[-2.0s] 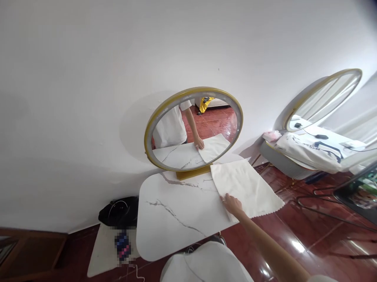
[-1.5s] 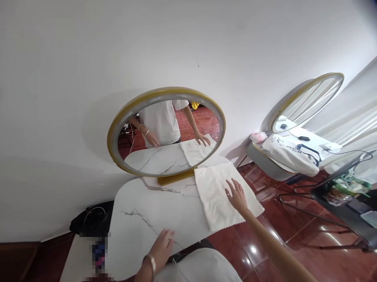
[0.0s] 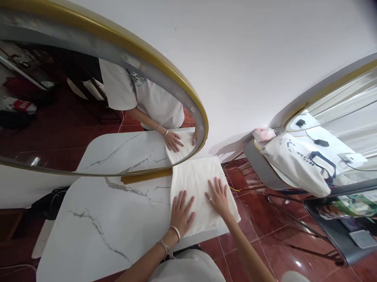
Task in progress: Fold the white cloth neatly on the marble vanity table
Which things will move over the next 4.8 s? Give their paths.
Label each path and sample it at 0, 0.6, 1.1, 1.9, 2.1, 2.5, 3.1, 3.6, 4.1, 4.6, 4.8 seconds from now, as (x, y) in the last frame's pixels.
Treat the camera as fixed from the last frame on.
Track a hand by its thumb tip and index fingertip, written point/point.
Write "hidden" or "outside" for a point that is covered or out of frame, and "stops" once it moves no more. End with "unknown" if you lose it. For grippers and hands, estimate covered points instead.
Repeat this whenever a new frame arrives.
white cloth: (200, 196) (200, 189) (198, 201) (181, 207) (172, 209) (171, 209) (147, 215) (153, 212) (128, 220) (148, 215) (126, 224)
left hand: (192, 213)/(194, 198) (190, 183)/(189, 172) (181, 184)/(178, 171) unknown

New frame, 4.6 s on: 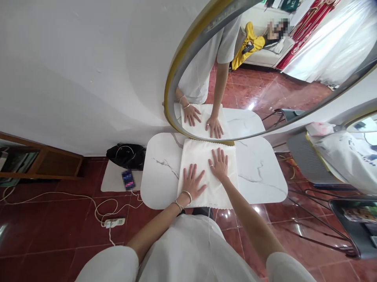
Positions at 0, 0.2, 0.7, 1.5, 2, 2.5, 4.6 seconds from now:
white cloth: (208, 174) (197, 175) (179, 178) (174, 168) (174, 173) (172, 165) (230, 165)
right hand: (211, 160)/(214, 150) (201, 160)/(204, 150) (182, 161)/(185, 149) (178, 152)/(180, 144) (177, 161)/(180, 149) (178, 155)/(177, 148) (215, 171)/(210, 163)

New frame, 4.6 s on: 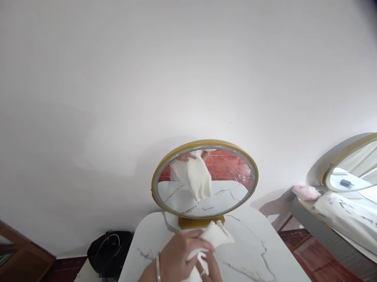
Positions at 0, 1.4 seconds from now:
white cloth: (206, 247) (192, 180)
left hand: (197, 258)/(217, 255) (165, 167)/(159, 158)
right hand: (199, 259)/(196, 248) (180, 173)/(179, 159)

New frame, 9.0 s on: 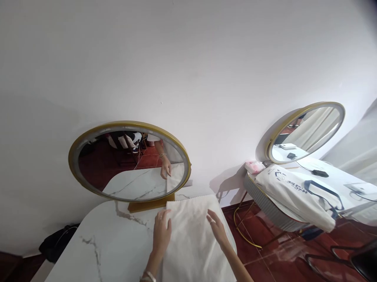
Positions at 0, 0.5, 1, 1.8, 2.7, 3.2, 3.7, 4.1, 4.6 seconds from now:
white cloth: (193, 239) (191, 228) (193, 216) (193, 212) (199, 228) (198, 217) (194, 234) (190, 240) (169, 242)
left hand: (167, 217)/(171, 210) (170, 214)/(167, 206) (181, 201)/(178, 194) (181, 209)/(186, 201) (188, 244)/(193, 230) (189, 225)/(191, 213) (179, 224)/(182, 212) (176, 211)/(169, 200) (156, 214)/(153, 203)
right hand: (209, 215)/(207, 210) (196, 217)/(195, 205) (192, 205)/(191, 194) (200, 213)/(200, 200) (206, 234)/(207, 217) (205, 224)/(205, 209) (198, 245)/(199, 224) (198, 255)/(198, 232) (172, 267)/(171, 239)

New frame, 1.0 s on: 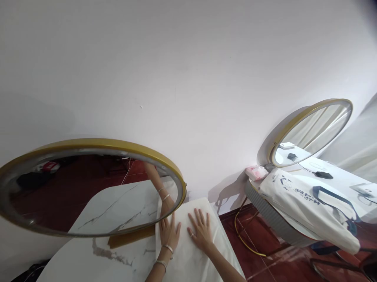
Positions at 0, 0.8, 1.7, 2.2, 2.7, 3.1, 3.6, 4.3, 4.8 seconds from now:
white cloth: (191, 243) (191, 237) (199, 260) (198, 245) (194, 272) (189, 281) outside outside outside
left hand: (177, 223)/(172, 213) (177, 232)/(182, 221) outside/(192, 263) (188, 257)/(189, 240) (174, 258)/(178, 241) (171, 238)/(162, 224) (145, 246)/(141, 230) (161, 247)/(157, 230) (165, 251)/(170, 235)
right hand: (189, 228)/(188, 214) (200, 237)/(199, 220) (209, 268)/(208, 245) (207, 255)/(206, 234) outside/(199, 258) outside/(199, 269) outside outside outside

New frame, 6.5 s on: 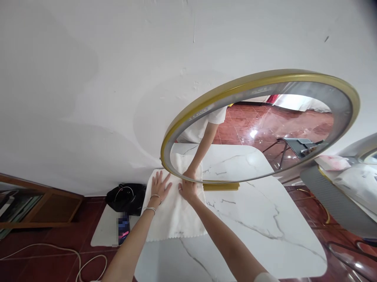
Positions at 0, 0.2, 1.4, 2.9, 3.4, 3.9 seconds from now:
white cloth: (174, 205) (175, 206) (172, 235) (205, 224) (214, 218) (322, 273)
left hand: (170, 183)/(170, 174) (172, 200)/(171, 189) (160, 241)/(153, 228) (192, 237)/(190, 225) (195, 222)/(199, 211) outside/(304, 264)
right hand: (180, 183)/(182, 175) (183, 193)/(179, 187) (180, 252)/(178, 232) (218, 258)/(218, 241) unknown

